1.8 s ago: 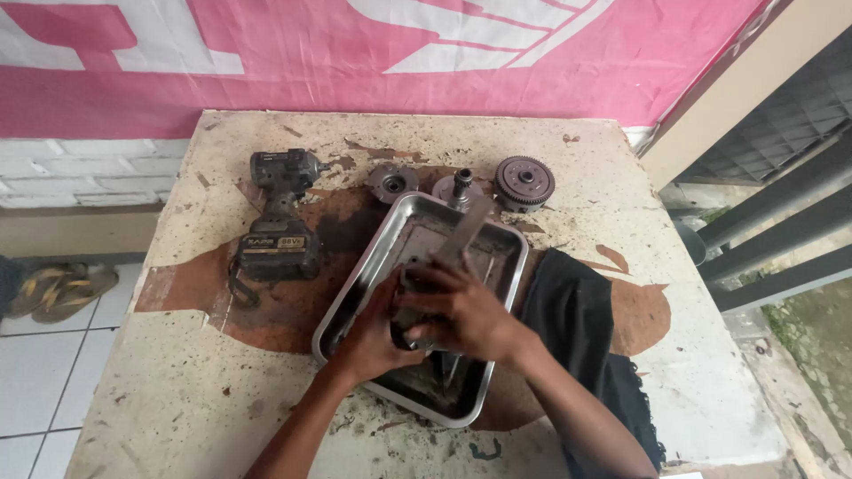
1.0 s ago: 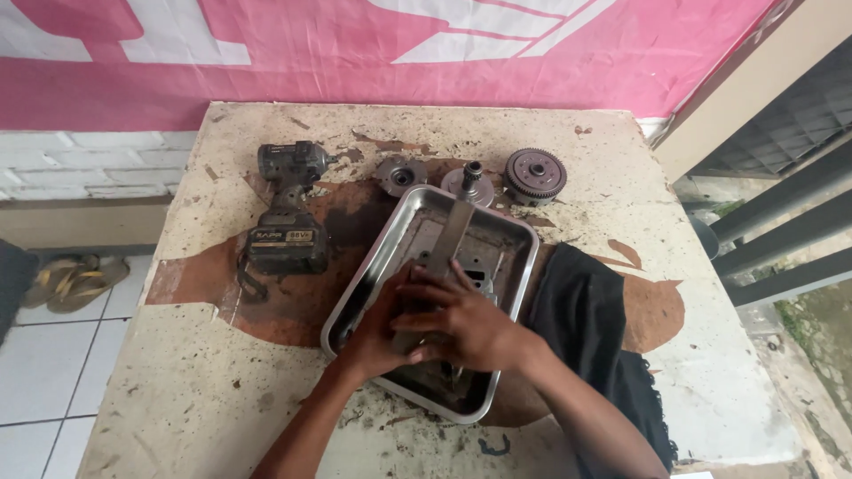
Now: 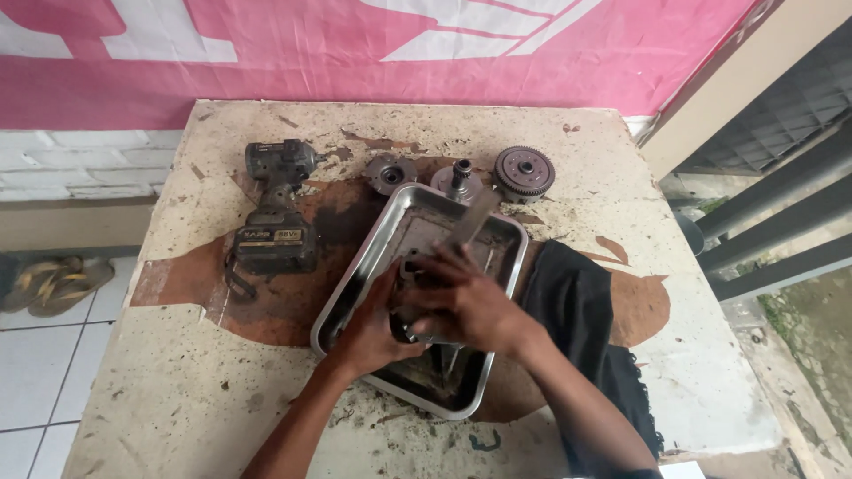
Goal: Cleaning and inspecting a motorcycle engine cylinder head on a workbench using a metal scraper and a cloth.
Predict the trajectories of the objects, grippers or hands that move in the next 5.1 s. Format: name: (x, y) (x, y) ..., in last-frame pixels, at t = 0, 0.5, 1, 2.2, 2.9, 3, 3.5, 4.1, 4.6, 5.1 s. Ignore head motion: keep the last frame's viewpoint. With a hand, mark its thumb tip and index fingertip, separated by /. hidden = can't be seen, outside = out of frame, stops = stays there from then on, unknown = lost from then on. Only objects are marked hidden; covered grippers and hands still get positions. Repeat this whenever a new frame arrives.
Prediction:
flat metal file: (458, 242) (466, 234) (484, 221) (473, 226) (470, 232) (444, 249) (473, 235) (455, 247) (485, 226) (487, 218)
right hand: (411, 337)/(395, 301) (417, 327)/(403, 291) (435, 298)/(426, 263) (423, 314)/(414, 277) (425, 323)/(413, 288) (404, 360)/(394, 329) (419, 328)/(411, 294) (404, 350)/(397, 315) (432, 315)/(422, 279) (443, 294)/(437, 257)

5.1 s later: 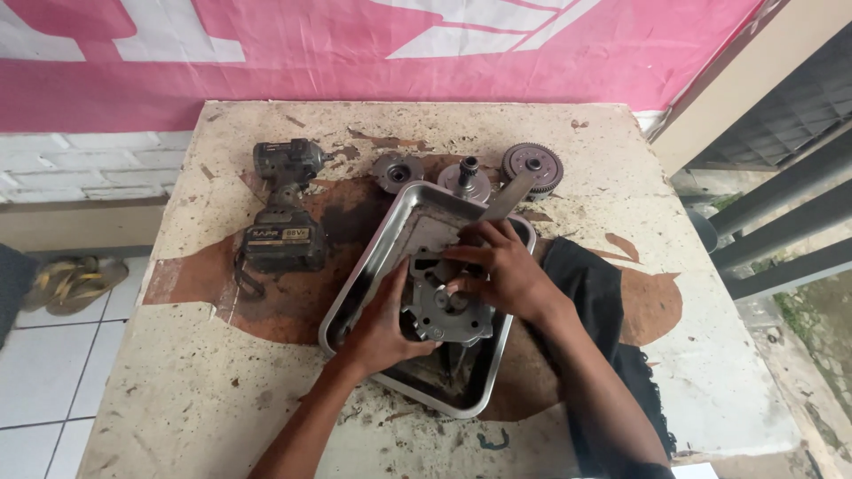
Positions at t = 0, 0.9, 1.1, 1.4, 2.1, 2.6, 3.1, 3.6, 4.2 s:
flat metal file: (493, 217) (445, 242) (492, 220) (446, 246) (441, 246) (446, 246) (455, 242) (444, 251) (449, 251)
right hand: (448, 293)/(443, 257) (418, 347)/(399, 316) (442, 297)/(438, 261) (404, 354)/(394, 315) (428, 353)/(405, 325) (429, 348)/(407, 328) (449, 336)/(415, 314) (420, 366)/(400, 327) (421, 354)/(403, 322)

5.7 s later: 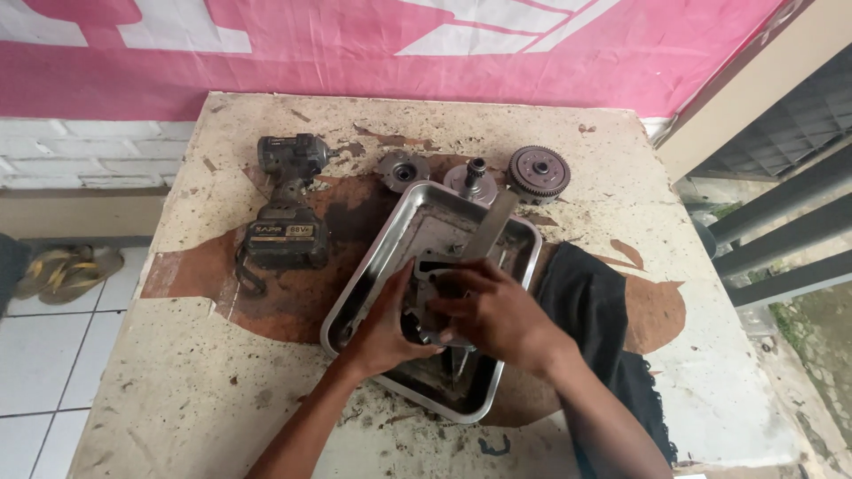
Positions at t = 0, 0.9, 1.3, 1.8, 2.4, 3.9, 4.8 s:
flat metal file: (481, 242) (516, 219) (467, 243) (464, 245) (464, 244) (470, 243) (518, 216)
right hand: (433, 346)/(421, 310) (464, 281)/(459, 250) (429, 339)/(414, 304) (428, 352)/(411, 318) (430, 344)/(412, 307) (429, 345)/(411, 314) (473, 280)/(462, 249)

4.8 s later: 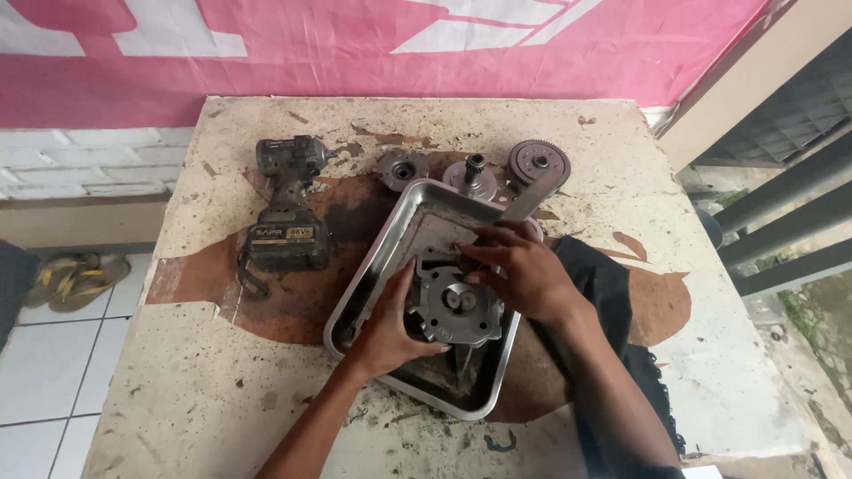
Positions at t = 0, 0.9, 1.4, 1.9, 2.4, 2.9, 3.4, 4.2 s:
flat metal file: (515, 214) (466, 246) (456, 243) (455, 243) (471, 228) (486, 227) (506, 215) (465, 234)
right hand: (472, 279)/(461, 249) (430, 345)/(412, 317) (431, 347)/(410, 325) (422, 355)/(401, 326) (434, 337)/(415, 312) (438, 323)/(423, 290) (464, 294)/(452, 265) (433, 329)/(428, 322)

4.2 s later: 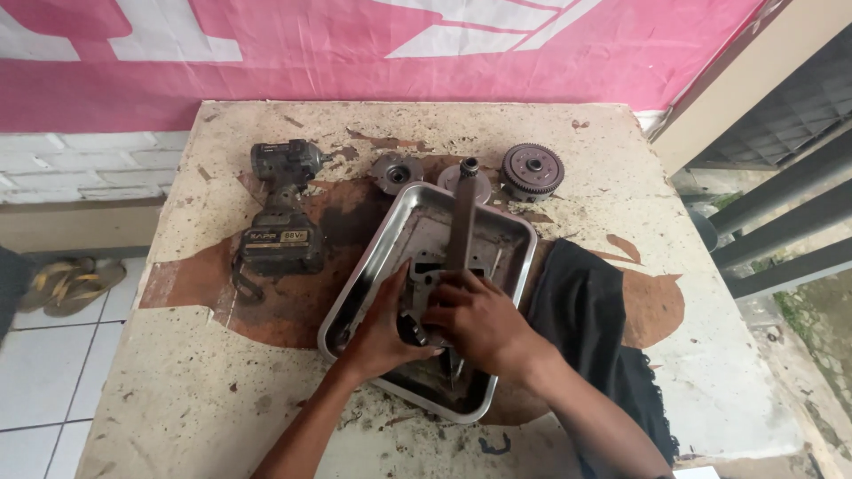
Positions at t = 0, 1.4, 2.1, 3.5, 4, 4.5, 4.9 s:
flat metal file: (461, 237) (507, 225) (451, 233) (546, 216) (523, 241) (502, 248) (502, 248)
black cloth: (594, 333) (594, 333) (594, 333) (594, 333) (594, 333) (562, 327) (523, 355)
aluminium cylinder head: (446, 301) (450, 306) (444, 306) (452, 304) (451, 313) (460, 322) (463, 324)
left hand: (439, 350)/(407, 259) (438, 354)/(409, 262) (444, 350)/(416, 259) (438, 357)/(408, 265) (431, 365)/(408, 272) (441, 373)/(423, 277) (453, 376)/(421, 280)
right hand: (428, 331)/(423, 324) (446, 278)/(463, 250) (414, 329)/(408, 288) (492, 238)/(523, 217) (488, 253)/(498, 233) (560, 337)/(561, 312) (529, 386)/(521, 369)

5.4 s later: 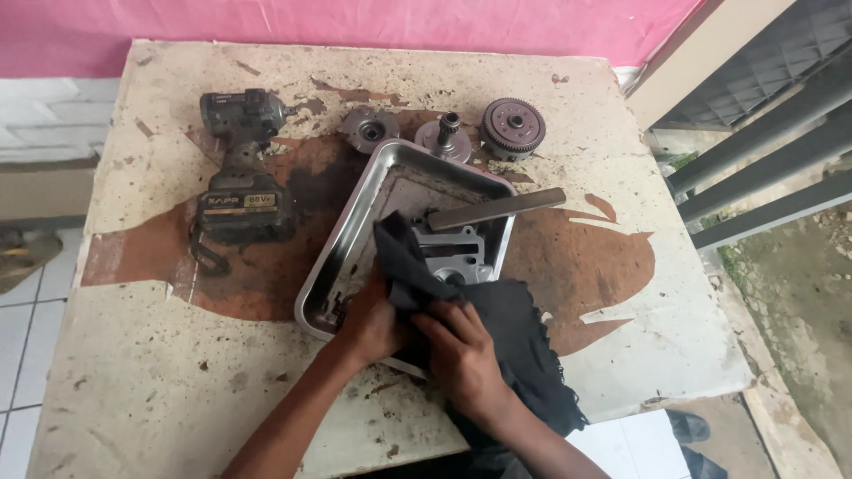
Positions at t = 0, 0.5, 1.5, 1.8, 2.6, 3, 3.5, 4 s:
black cloth: (490, 326) (491, 329) (460, 339) (463, 341) (501, 361) (476, 347) (481, 353) (486, 354)
left hand: (406, 314)/(393, 249) (424, 328)/(406, 251) (427, 320)/(395, 220) stops
right hand: (424, 342)/(412, 316) (443, 316)/(434, 313) (424, 270)/(416, 265) (429, 295)/(422, 293) (495, 297)/(488, 287) (443, 309)/(438, 306) (436, 307)/(430, 306) (452, 309)/(446, 306)

